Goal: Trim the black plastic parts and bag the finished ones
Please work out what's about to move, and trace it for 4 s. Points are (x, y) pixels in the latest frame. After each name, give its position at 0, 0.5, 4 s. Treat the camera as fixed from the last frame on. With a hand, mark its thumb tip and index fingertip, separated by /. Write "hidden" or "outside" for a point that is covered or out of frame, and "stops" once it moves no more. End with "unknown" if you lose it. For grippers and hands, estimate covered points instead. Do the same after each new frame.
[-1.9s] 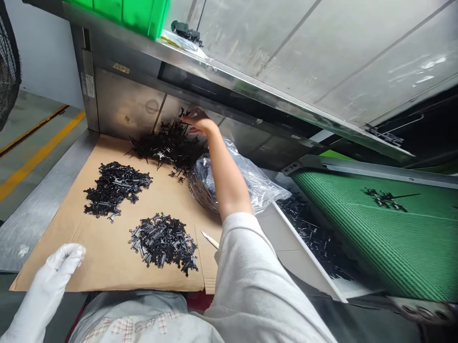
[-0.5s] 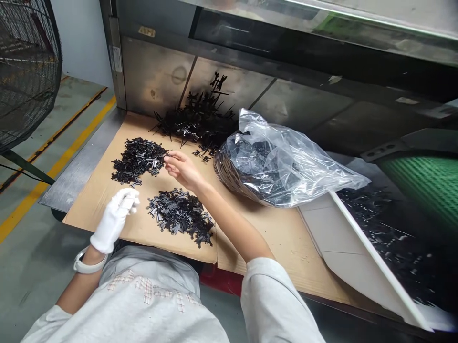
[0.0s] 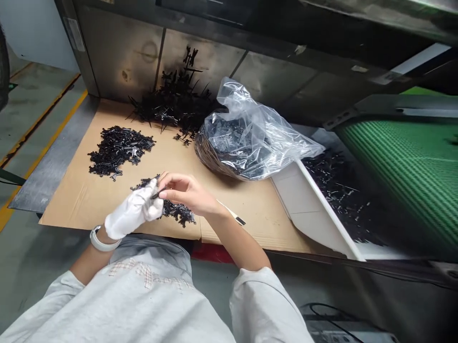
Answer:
small trimming knife: (232, 212) (215, 201) (206, 200)
small black plastic part: (156, 191) (153, 190) (178, 211)
right hand: (156, 196)/(159, 193) (216, 203)/(214, 200) (184, 208)/(166, 196)

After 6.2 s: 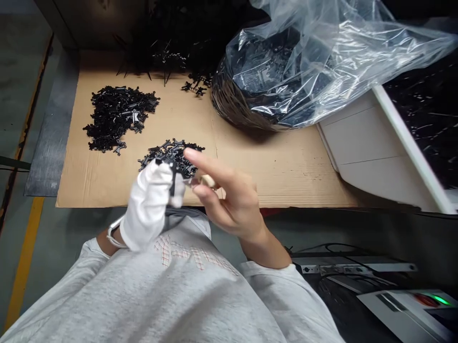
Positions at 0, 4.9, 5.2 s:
small trimming knife: (203, 181) (225, 166) (243, 154)
small black plastic part: (173, 179) (181, 187) (186, 181)
left hand: (163, 163)/(176, 178) (177, 163)/(181, 202) (177, 163)/(185, 195)
right hand: (195, 190)/(180, 154) (185, 179)/(179, 174) (196, 175)/(203, 179)

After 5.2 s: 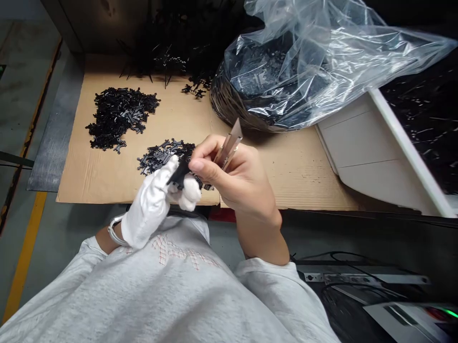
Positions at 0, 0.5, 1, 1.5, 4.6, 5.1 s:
small trimming knife: (229, 146) (226, 136) (218, 141) (154, 121) (191, 200) (206, 192)
left hand: (171, 157)/(180, 189) (179, 160)/(167, 184) (165, 157)/(154, 176) (164, 158)/(157, 168) unknown
right hand: (185, 164)/(195, 171) (201, 143)/(193, 163) (191, 148)/(186, 158) (150, 129)/(149, 126) (185, 210)/(152, 173) (191, 223)/(161, 168)

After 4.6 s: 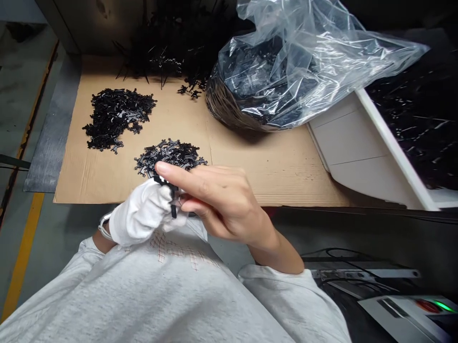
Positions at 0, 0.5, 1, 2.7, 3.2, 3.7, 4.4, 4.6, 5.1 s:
small trimming knife: (185, 195) (199, 188) (206, 159) (187, 180) (194, 148) (141, 121) (168, 121) (167, 144) (180, 163)
small black plastic part: hidden (181, 199) (169, 180) (171, 181) hidden hidden hidden hidden hidden
small black plastic part: hidden hidden hidden hidden hidden hidden (147, 133) (152, 147) (170, 161)
right hand: (179, 205)/(147, 170) (184, 217)/(156, 165) (173, 174)/(167, 175) (185, 190)/(165, 168) (176, 150)/(174, 145) (140, 130)/(141, 128) (154, 127)/(150, 135) (162, 143)/(154, 139) (171, 167)/(156, 138)

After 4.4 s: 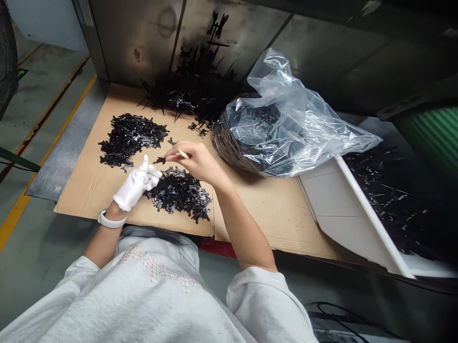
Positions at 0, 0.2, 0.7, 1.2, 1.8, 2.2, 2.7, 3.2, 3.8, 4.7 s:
small trimming knife: (182, 153) (180, 175) (194, 200) (199, 206) (221, 202) (214, 190) (214, 201) (209, 201) (209, 194) (194, 154)
small black plastic part: (160, 160) (165, 175) (182, 193) (187, 201) (186, 201) (185, 200) (182, 202) (183, 209) (174, 212) hidden
left hand: (149, 155)/(157, 176) (170, 162)/(161, 184) (178, 185)/(181, 207) (190, 187)/(186, 219) unknown
right hand: (168, 156)/(163, 162) (176, 174)/(168, 168) (186, 202)/(176, 173) (189, 210)/(178, 182) (198, 221)/(183, 183) (191, 196)/(177, 189) (225, 211)/(184, 175) (189, 207)/(176, 196) (205, 201)/(187, 194) (185, 155)/(186, 149)

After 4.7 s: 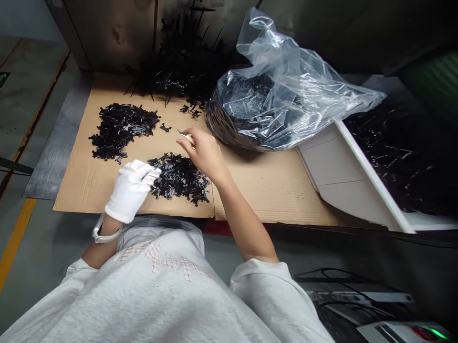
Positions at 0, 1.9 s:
small trimming knife: (188, 137) (203, 185)
right hand: (177, 139)/(178, 133) (197, 194)/(179, 158)

